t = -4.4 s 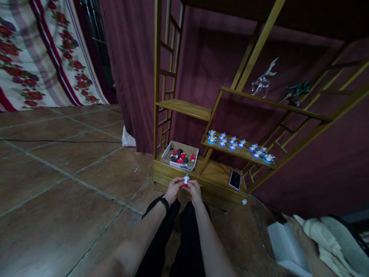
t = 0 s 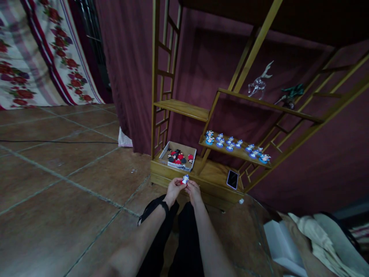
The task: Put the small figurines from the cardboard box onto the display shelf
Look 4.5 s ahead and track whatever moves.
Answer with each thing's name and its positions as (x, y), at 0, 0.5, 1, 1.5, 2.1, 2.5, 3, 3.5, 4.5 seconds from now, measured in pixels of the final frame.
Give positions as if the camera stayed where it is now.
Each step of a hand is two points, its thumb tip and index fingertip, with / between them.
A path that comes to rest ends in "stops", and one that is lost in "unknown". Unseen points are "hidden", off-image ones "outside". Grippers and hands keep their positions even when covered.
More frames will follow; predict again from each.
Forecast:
blue and white duck figurine on red base: (185, 180) (187, 181) (188, 182) (186, 182) (187, 181) (186, 182) (188, 182) (190, 183) (192, 186)
right hand: (187, 182)/(187, 182) (187, 183)/(187, 180) (188, 184)/(187, 181) (187, 185)/(187, 181) (186, 184)/(186, 182) (185, 185)/(186, 181) (186, 185)/(187, 178) (188, 187)/(189, 180) (191, 192)/(190, 183)

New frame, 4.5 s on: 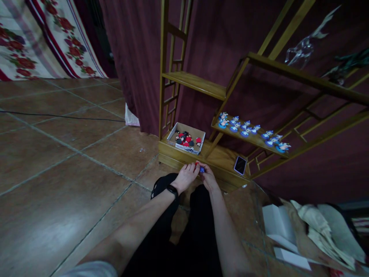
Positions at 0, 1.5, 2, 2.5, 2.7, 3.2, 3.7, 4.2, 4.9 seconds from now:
blue and white duck figurine on red base: (201, 169) (196, 165) (213, 162) (264, 133) (260, 133) stops
left hand: (195, 172)/(199, 166) (198, 167)/(196, 167) (201, 166)/(198, 164) (201, 167)/(198, 166) stops
right hand: (200, 174)/(200, 166) (197, 166)/(196, 166) (213, 161)/(213, 160) (264, 131)/(266, 129) (259, 133)/(263, 129) (255, 136)/(263, 129) (255, 136)/(262, 129) (256, 136)/(263, 131) (258, 137)/(266, 131)

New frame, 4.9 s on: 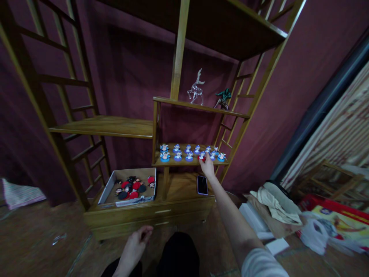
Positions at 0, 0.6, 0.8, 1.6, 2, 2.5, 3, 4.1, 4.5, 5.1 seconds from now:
round black figurine base: (142, 189) (142, 189) (142, 189) (142, 189) (141, 189) (141, 186) (124, 189) (99, 194) (96, 195) (107, 193)
left hand: (151, 231)/(153, 231) (143, 234)/(146, 233) (145, 219)/(146, 219) (103, 192)/(102, 189) (101, 188)/(101, 186) (113, 187)/(114, 185) (120, 190)/(120, 188) (93, 192)/(102, 186) (91, 192)/(100, 187) (100, 191)/(107, 186)
right hand: (201, 160)/(205, 152) (203, 168)/(208, 159) (197, 177)/(201, 168) (142, 192)/(142, 186) (142, 190)/(140, 185) (138, 188)/(141, 184) unknown

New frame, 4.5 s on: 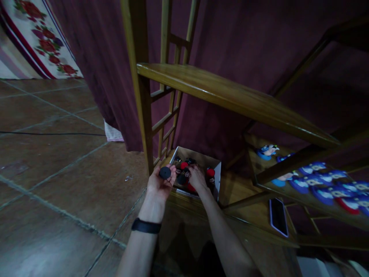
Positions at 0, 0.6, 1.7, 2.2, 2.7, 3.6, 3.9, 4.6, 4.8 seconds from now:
round black figurine base: (165, 173) (174, 175) (189, 180) (189, 177) (188, 175) (194, 186) (192, 188) stops
small black-headed figurine: (187, 174) (194, 176) (200, 180) (200, 181) (198, 183) (195, 179) stops
left hand: (161, 168)/(169, 165) (169, 170)/(176, 167) (190, 177)/(191, 174) (192, 178)/(190, 177) (193, 181)/(194, 180) (193, 183)/(191, 182) (194, 182)/(191, 182) (196, 181)/(194, 185) (196, 180)/(195, 185)
right hand: (190, 174)/(186, 167) (194, 177)/(192, 172) (196, 182)/(195, 177) (198, 183)/(195, 179) (196, 185)/(194, 180) (199, 184)/(202, 173) (196, 182)/(196, 180) stops

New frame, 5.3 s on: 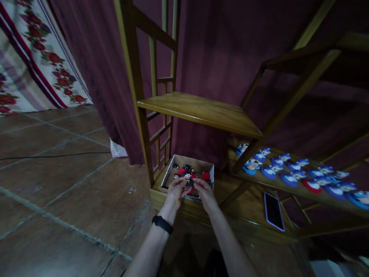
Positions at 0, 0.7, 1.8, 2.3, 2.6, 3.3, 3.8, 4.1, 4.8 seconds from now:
round black figurine base: (189, 184) (195, 183) (195, 208) (197, 246) (193, 245) (191, 253) (188, 247) (233, 166) (245, 111)
small black-headed figurine: (188, 176) (198, 177) (201, 201) (202, 235) (200, 240) (196, 243) (189, 235) (235, 146) (248, 100)
left hand: (188, 180)/(186, 180) (200, 188)/(196, 177) (205, 215)/(203, 207) (203, 255)/(203, 242) (200, 254)/(199, 236) (202, 267)/(196, 244) (199, 255)/(191, 232) (258, 185)/(230, 152) (254, 114)/(245, 106)
right hand: (196, 183)/(194, 180) (201, 183)/(200, 180) (204, 210)/(202, 206) (204, 249)/(204, 243) (200, 253)/(200, 245) (199, 260)/(198, 251) (208, 256)/(204, 243) (211, 253)/(206, 241) (212, 239)/(210, 233)

